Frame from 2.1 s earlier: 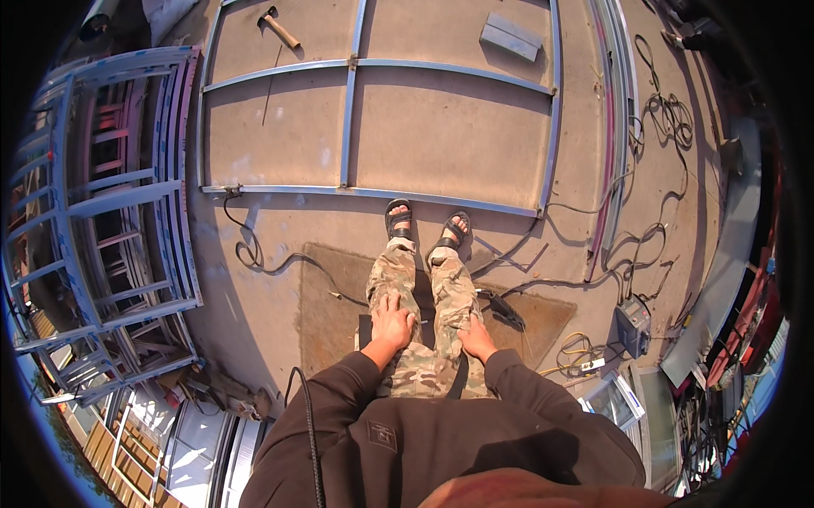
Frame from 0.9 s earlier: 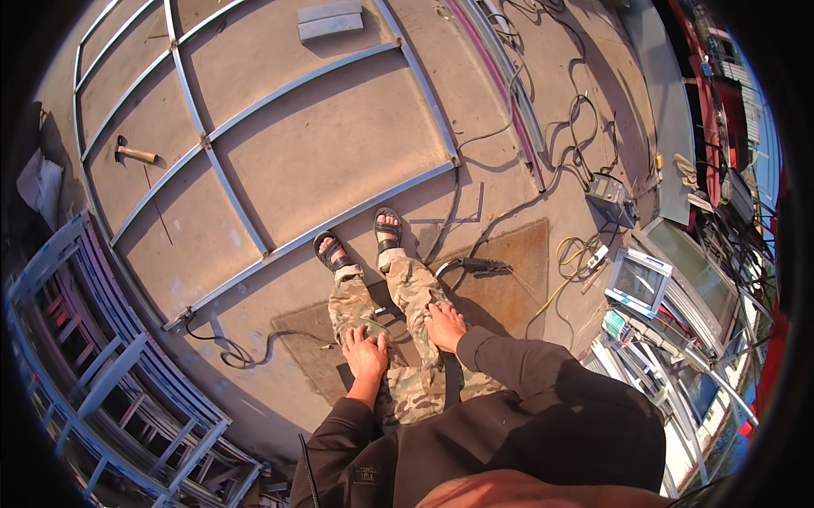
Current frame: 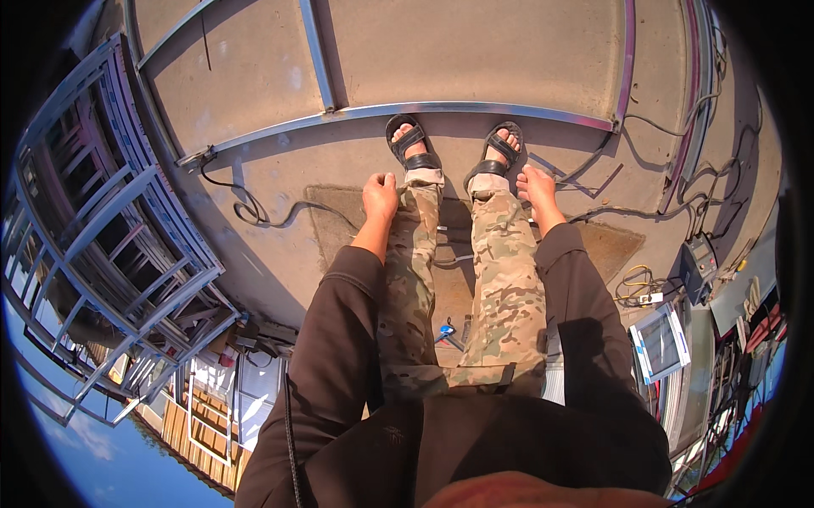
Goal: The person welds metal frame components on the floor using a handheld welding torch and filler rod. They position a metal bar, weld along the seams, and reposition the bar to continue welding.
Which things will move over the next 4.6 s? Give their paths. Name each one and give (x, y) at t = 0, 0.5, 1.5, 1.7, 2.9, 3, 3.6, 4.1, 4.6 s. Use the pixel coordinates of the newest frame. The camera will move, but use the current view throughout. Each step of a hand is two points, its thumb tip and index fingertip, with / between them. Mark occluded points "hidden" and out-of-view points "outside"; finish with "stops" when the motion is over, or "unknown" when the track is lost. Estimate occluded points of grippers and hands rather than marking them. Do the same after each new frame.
welded metal grid frame: (313, 44) (323, 77) outside outside (344, 65) (345, 59) outside outside hidden
welding ground clamp: (201, 157) (201, 157) (208, 158) (210, 156) (212, 189) stops
left hand: (391, 173)/(387, 177) (391, 119)/(393, 129) (197, 154)/(207, 168) (201, 153)/(211, 166) (271, 121)/(283, 128) (273, 126)/(280, 131) (256, 141)/(262, 142) (220, 153)/(231, 153) (202, 152)/(212, 152)
right hand: (525, 166)/(520, 171) (555, 109)/(551, 117) (497, 232)/(497, 245) (475, 237)/(487, 253) (476, 98)/(488, 116) (477, 99)/(483, 112) (475, 114)/(476, 118) (478, 116)/(482, 124) (497, 113)/(504, 121)

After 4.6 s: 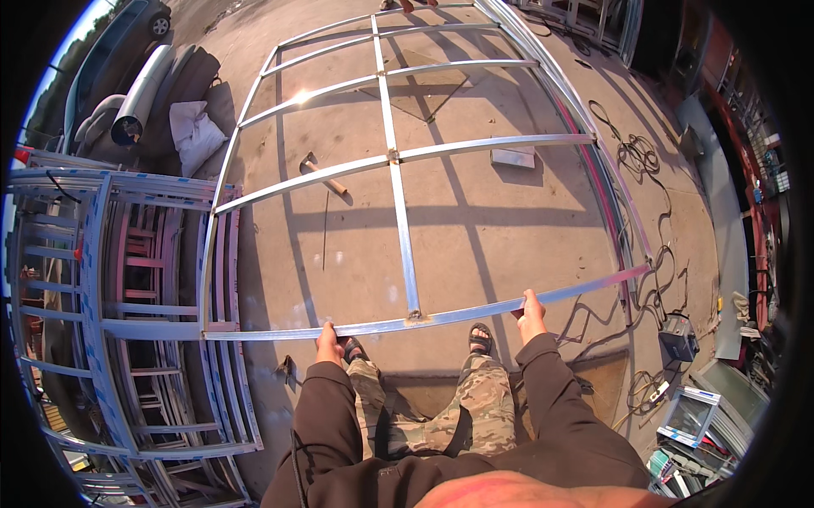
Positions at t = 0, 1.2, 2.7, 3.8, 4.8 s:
welded metal grid frame: (393, 156) (459, 13) (406, 159) (426, 229) (414, 183)
left hand: (330, 320)/(335, 325) (470, 288)/(481, 296) (275, 324)/(279, 329) (327, 309)/(331, 315) (402, 349)/(399, 355)

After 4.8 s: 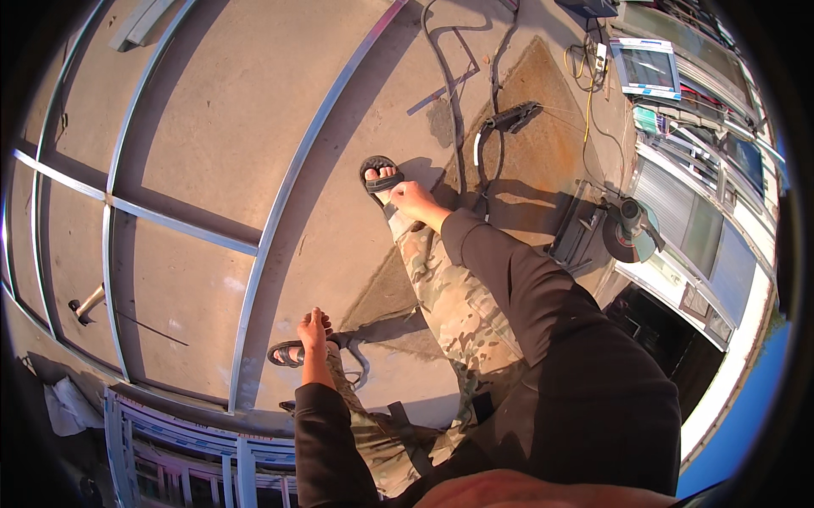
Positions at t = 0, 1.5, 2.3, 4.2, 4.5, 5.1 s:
black welding electrode holder with rod: (514, 118) (539, 80) (514, 13) (453, 46) (451, 46) (447, 45)
left hand: (315, 307)/(322, 314) (396, 263)/(382, 274) (544, 86)/(525, 91) (514, 148)/(504, 137) (517, 151)/(504, 138) (520, 154)/(505, 139)
right hand: (392, 194)/(393, 197) (513, 122)/(511, 127) (498, 48)/(493, 61) (436, 58)/(434, 57) unknown

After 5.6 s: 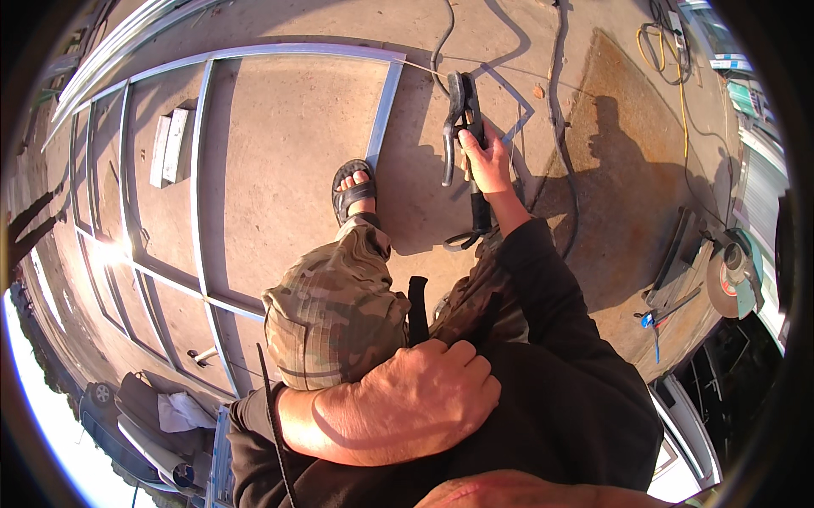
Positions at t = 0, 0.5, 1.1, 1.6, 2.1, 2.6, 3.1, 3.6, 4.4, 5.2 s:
black welding electrode holder with rod: (467, 119) (463, 122) (461, 118) (471, 120) (468, 117) (471, 113) (474, 113) (522, 104) (560, 141) (499, 107)
left hand: (470, 404)/(458, 396) (466, 404)/(455, 396) (471, 404)/(455, 396) (474, 404)/(461, 397) (477, 401)/(466, 393) (484, 398)/(471, 389) (502, 381)/(481, 372) (512, 380)/(495, 366) (519, 379)/(515, 363) (521, 379)/(500, 367)
right hand: (461, 132)/(463, 122) (457, 134)/(462, 125) (452, 137)/(461, 123) (463, 136)/(473, 118) (462, 133)/(471, 119) (465, 132)/(472, 120) (470, 128)/(477, 116) (524, 112)/(517, 111) (590, 133)/(566, 129) (508, 84)/(491, 92)

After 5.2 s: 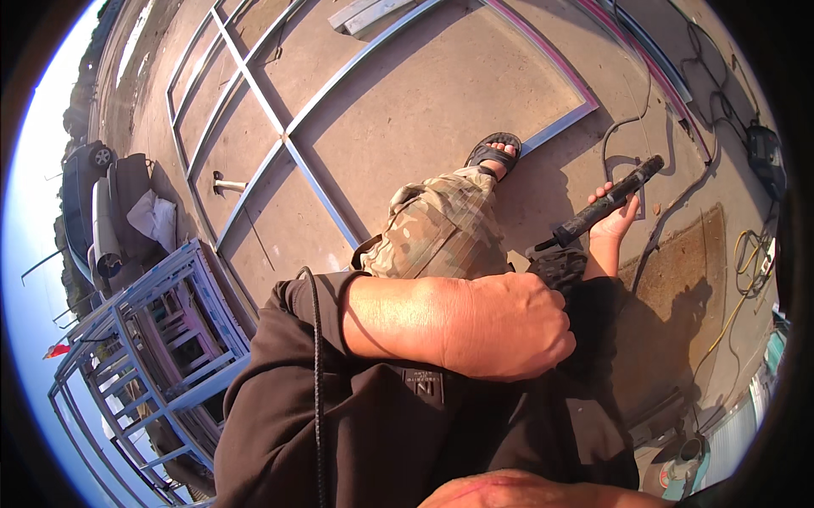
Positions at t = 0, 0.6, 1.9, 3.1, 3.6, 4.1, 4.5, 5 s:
welding ground clamp: hidden hidden (306, 367) (276, 346) hidden hidden hidden hidden
black welding electrode holder with rod: (616, 199) (452, 158) (327, 224) (322, 234) (434, 211) (539, 244) (574, 213) (594, 194)
left hand: (544, 355)/(534, 336) (252, 293)/(258, 292) (312, 376)/(298, 374) (284, 350)/(269, 354) (256, 284)/(249, 279) (273, 281)/(269, 267) (349, 379)/(356, 369) (411, 397)/(419, 386)
right hand: (632, 190)/(618, 185) (440, 127)/(437, 133) (311, 210)/(316, 218) (305, 224)/(315, 222) (430, 220)/(439, 218) (541, 245)/(536, 239) (572, 215)/(566, 209) (586, 198)/(587, 192)

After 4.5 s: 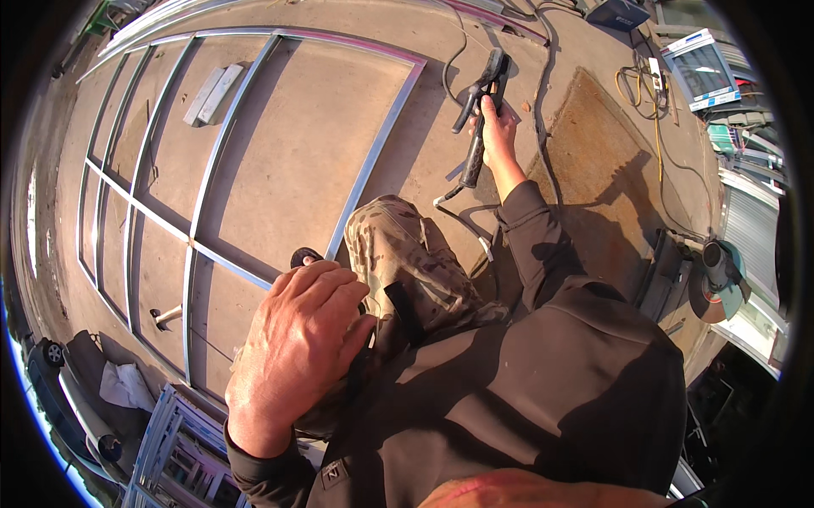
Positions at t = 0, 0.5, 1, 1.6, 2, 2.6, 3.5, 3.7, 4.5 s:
black welding electrode holder with rod: (487, 97) (490, 75) (473, 97) (488, 97) (475, 98) (476, 95) (473, 88) (480, 83) (481, 85)
left hand: (360, 322)/(361, 289) (453, 273)/(453, 254) (431, 240)/(441, 214) (443, 219)/(443, 202) (448, 208)/(443, 194) (454, 198)/(451, 185) (457, 194)/(465, 172) (463, 188)/(469, 164) (471, 172)/(474, 152)
right hand: (485, 96)/(480, 102) (486, 78)/(486, 81) (472, 99)/(472, 101) (486, 103)/(487, 104) (474, 103)/(476, 105) (475, 101)/(477, 103) (476, 95)/(479, 92) stops

